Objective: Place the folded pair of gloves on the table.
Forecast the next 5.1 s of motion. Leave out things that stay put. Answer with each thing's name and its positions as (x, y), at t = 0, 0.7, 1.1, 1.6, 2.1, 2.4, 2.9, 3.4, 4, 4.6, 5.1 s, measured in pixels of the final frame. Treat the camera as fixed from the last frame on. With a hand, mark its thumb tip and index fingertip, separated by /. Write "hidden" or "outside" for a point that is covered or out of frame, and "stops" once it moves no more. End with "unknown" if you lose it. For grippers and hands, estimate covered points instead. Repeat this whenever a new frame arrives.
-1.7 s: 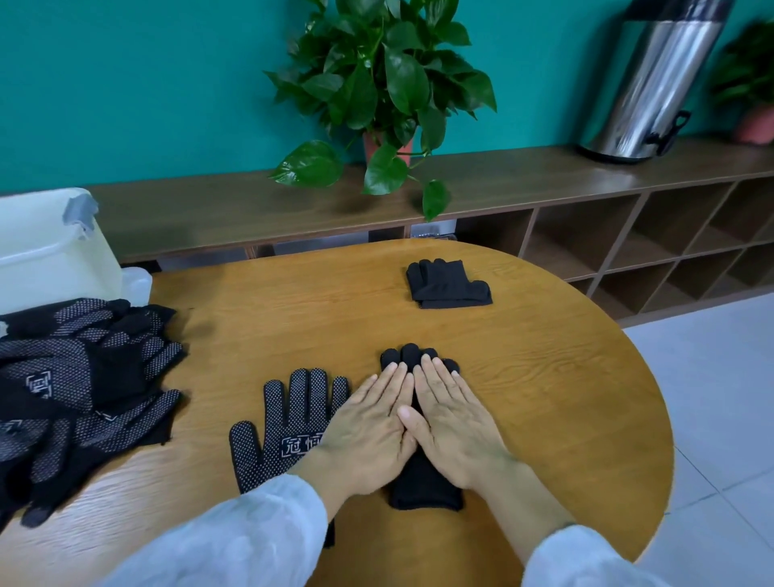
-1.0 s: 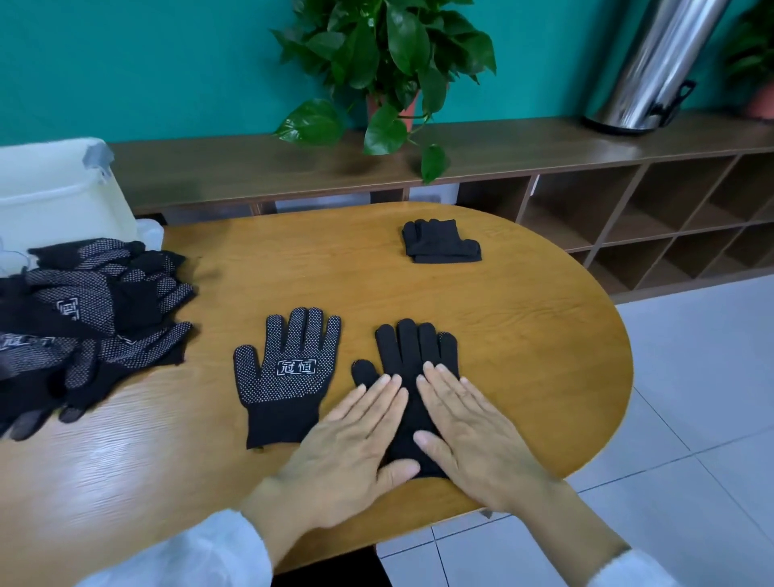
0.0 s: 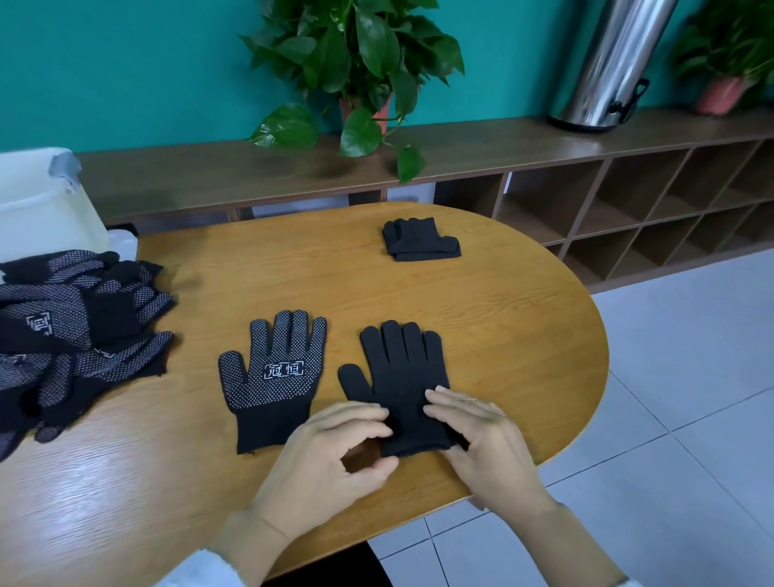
black knit glove pair: (406, 387) (410, 359) (412, 356) (385, 308) (353, 280) (343, 270) stops
black glove with dotted palm: (109, 368) (109, 368) (109, 368) (109, 368) (109, 368) (109, 368) (109, 368) (101, 364) (79, 387) (22, 439) (50, 383)
left hand: (398, 461)/(394, 424) (387, 375)/(375, 372) (400, 390)/(402, 348) (371, 331)/(370, 298) (334, 297)/(333, 267) (300, 283)/(296, 253) (84, 439)/(95, 416) (39, 422)/(55, 397) (22, 443)/(37, 407) outside outside
right hand: (440, 447)/(422, 406) (421, 355)/(434, 336) (432, 372)/(424, 349) (399, 317)/(380, 293) (366, 284)/(344, 265) (349, 270)/(330, 244) (219, 375)/(207, 355) (72, 394)/(82, 399) (39, 421)/(23, 420) (17, 348)/(1, 366) outside

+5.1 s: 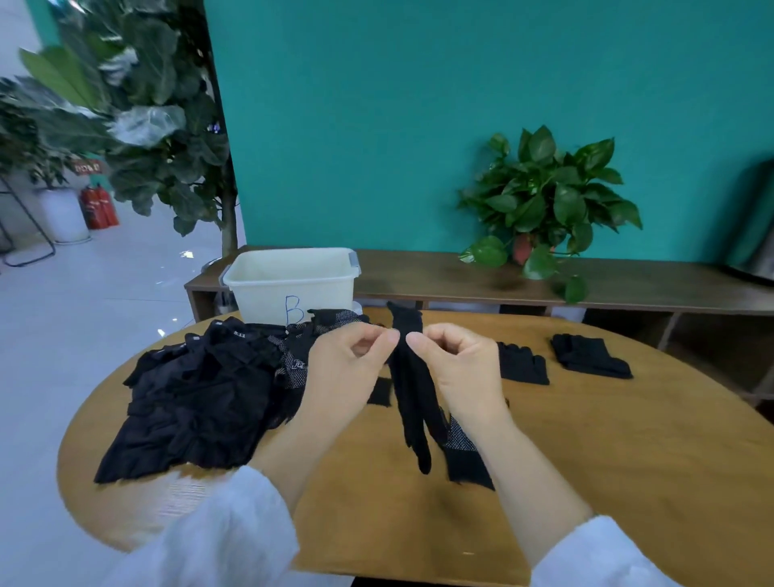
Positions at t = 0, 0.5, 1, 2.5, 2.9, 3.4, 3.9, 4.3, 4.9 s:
black glove with dotted palm: (414, 381) (417, 380) (464, 371) (473, 426) (474, 429) (474, 435) (473, 442) stops
left hand: (393, 332)/(399, 338) (408, 337)/(418, 339) (452, 333)/(442, 331) (446, 443)/(453, 444) (443, 446)/(453, 449) (442, 453)/(454, 458) (468, 418)/(466, 392) (462, 468)/(458, 431) (474, 496)/(473, 476)
right hand: (411, 339)/(408, 345) (440, 341)/(446, 325) (485, 335)/(491, 347) (500, 486)/(486, 456) (509, 456)/(490, 457) (505, 462)/(491, 464) (478, 414)/(475, 392) (471, 459)/(474, 420) (485, 494)/(488, 464)

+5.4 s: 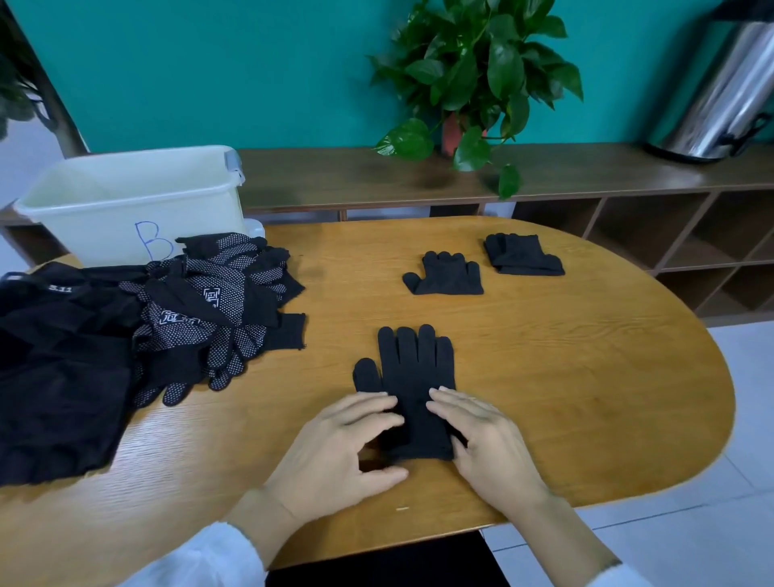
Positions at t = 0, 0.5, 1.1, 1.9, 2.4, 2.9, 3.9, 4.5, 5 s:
black knit glove pair: (447, 276) (447, 276) (447, 276) (447, 276) (447, 276) (447, 276) (447, 276) (450, 273) (455, 258)
black glove with dotted palm: (412, 397) (420, 367) (422, 367) (425, 356) (426, 353) (439, 316) (444, 281) (447, 270) (454, 255)
black glove with dotted palm: (412, 391) (420, 362) (423, 362) (425, 352) (426, 349) (440, 310) (444, 276) (448, 266) (454, 251)
left hand: (405, 464)/(408, 416) (395, 371)/(386, 349) (414, 392)/(417, 349) (409, 381)/(412, 366) (401, 384)/(411, 350) (413, 327)/(428, 291) (416, 302)/(438, 276) (419, 308)/(440, 285) (437, 291)/(446, 262)
right hand: (452, 444)/(427, 401) (444, 367)/(449, 353) (426, 388)/(428, 352) (429, 386)/(431, 356) (441, 391)/(428, 356) (474, 326)/(453, 300) (466, 306)/(450, 278) (467, 318)/(452, 286) (482, 296)/(464, 263)

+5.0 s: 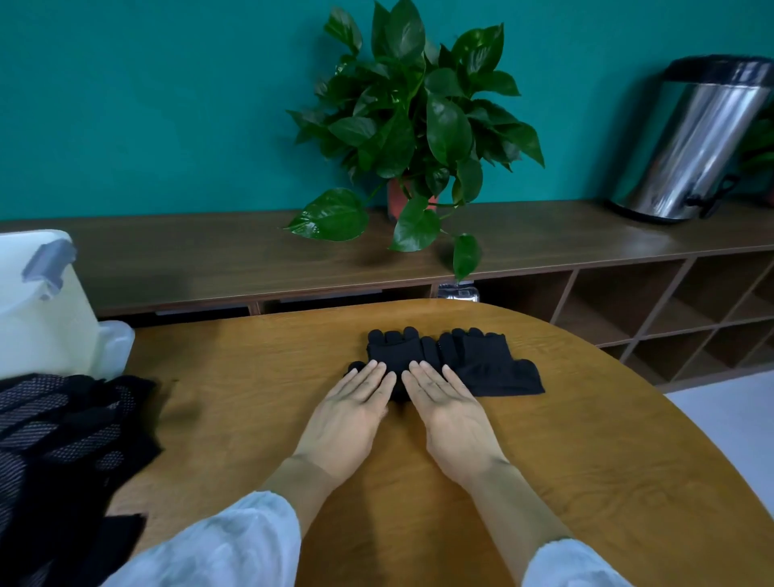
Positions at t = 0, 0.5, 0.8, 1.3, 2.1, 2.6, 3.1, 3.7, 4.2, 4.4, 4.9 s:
black glove with dotted palm: outside outside outside outside outside outside outside (180, 504) outside outside outside
left hand: (375, 422)/(385, 380) (283, 569)/(282, 489) outside outside outside/(25, 526) outside unknown
right hand: (437, 428)/(410, 381) (380, 538)/(345, 474) outside outside/(68, 573) (99, 571)/(60, 498) outside unknown

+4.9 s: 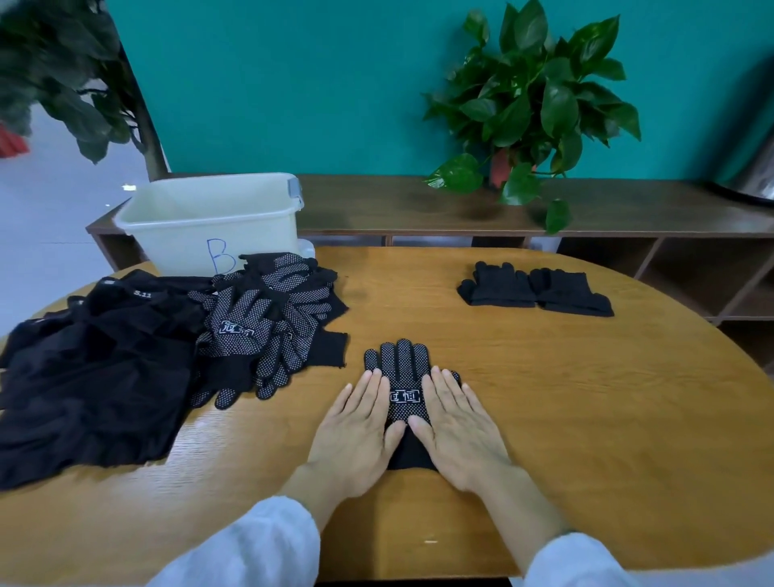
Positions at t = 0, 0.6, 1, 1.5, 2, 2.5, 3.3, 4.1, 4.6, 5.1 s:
black glove with dotted palm: (236, 335) (236, 335) (236, 335) (230, 340) (257, 415) (287, 466) (306, 422) (339, 338) (343, 338) (383, 319)
left hand: (402, 415)/(382, 375) (274, 380)/(280, 359) (220, 402)/(224, 364) (217, 377)/(225, 373) (237, 475)/(252, 452) (264, 537)/(281, 513) (287, 378)/(284, 384) (333, 317)/(328, 294) (318, 292)/(329, 290) (364, 278)/(352, 293)
right hand: (427, 418)/(429, 365) (367, 388)/(366, 379) (264, 391)/(244, 363) (242, 389)/(239, 371) (273, 466)/(264, 454) (315, 511)/(294, 492) (318, 370)/(311, 375) (317, 285)/(316, 294) (364, 299)/(370, 269) (402, 287)/(414, 292)

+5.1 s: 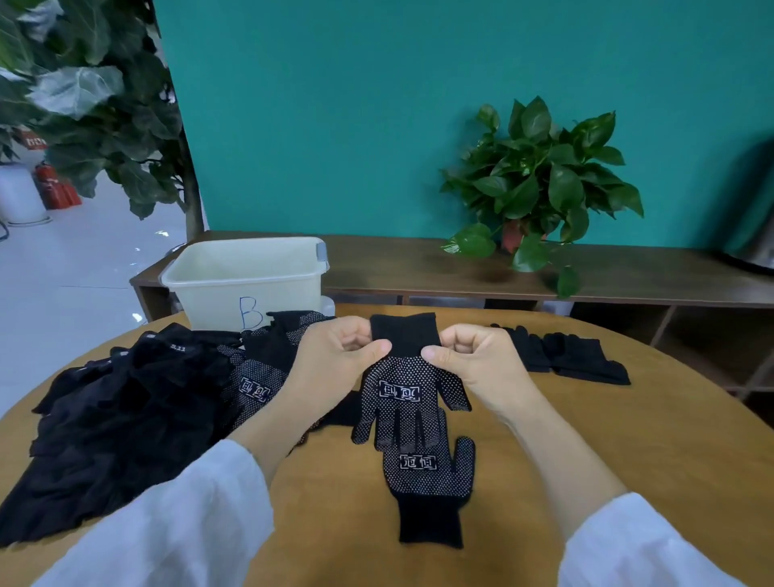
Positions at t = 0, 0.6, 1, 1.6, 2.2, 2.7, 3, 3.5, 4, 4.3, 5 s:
black glove with dotted palm: (424, 472) (424, 472) (424, 472) (424, 472) (424, 472) (424, 472) (424, 472) (424, 472) (427, 471) (430, 482) (432, 487)
black glove with dotted palm: (403, 384) (422, 361) (422, 388) (424, 459) (425, 473) (426, 468) (426, 468) (426, 468) (427, 466) (429, 476) (432, 482)
left hand: (387, 344)/(376, 358) (411, 337)/(402, 344) (408, 384)/(413, 383) (396, 506)/(413, 496) (390, 516)/(416, 505) (418, 450)/(414, 406) (406, 443)/(392, 399) (408, 532)/(404, 470) (418, 529)/(420, 513) (419, 537)/(419, 536) (425, 512)/(426, 485)
right hand: (422, 353)/(433, 360) (440, 344)/(459, 353) (441, 388)/(449, 394) (461, 541)/(442, 497) (472, 519)/(443, 494) (420, 443)/(426, 404) (440, 442)/(445, 400) (462, 511)/(454, 457) (444, 530)/(438, 512) (449, 544)/(444, 538) (464, 518)/(447, 485)

